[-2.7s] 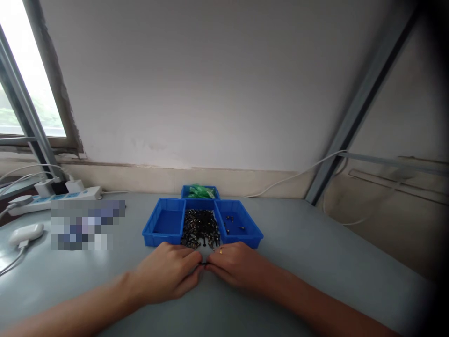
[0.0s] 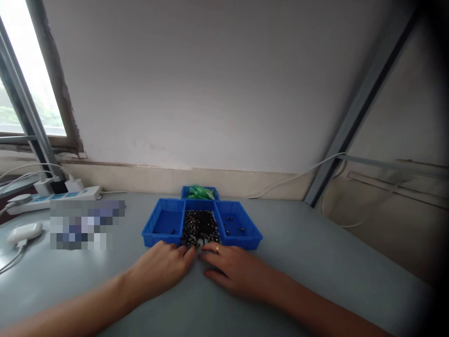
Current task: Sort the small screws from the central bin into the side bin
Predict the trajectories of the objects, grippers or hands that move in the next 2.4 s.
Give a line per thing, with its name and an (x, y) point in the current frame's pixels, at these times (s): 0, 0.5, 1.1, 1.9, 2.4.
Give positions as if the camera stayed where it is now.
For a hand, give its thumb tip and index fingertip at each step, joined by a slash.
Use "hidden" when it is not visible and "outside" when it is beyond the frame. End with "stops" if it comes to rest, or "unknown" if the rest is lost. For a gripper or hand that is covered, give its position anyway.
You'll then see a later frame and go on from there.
left hand: (186, 260)/(189, 260) (184, 260)/(190, 258) (183, 260)/(191, 257) (177, 256)/(188, 250) (175, 255)/(182, 254)

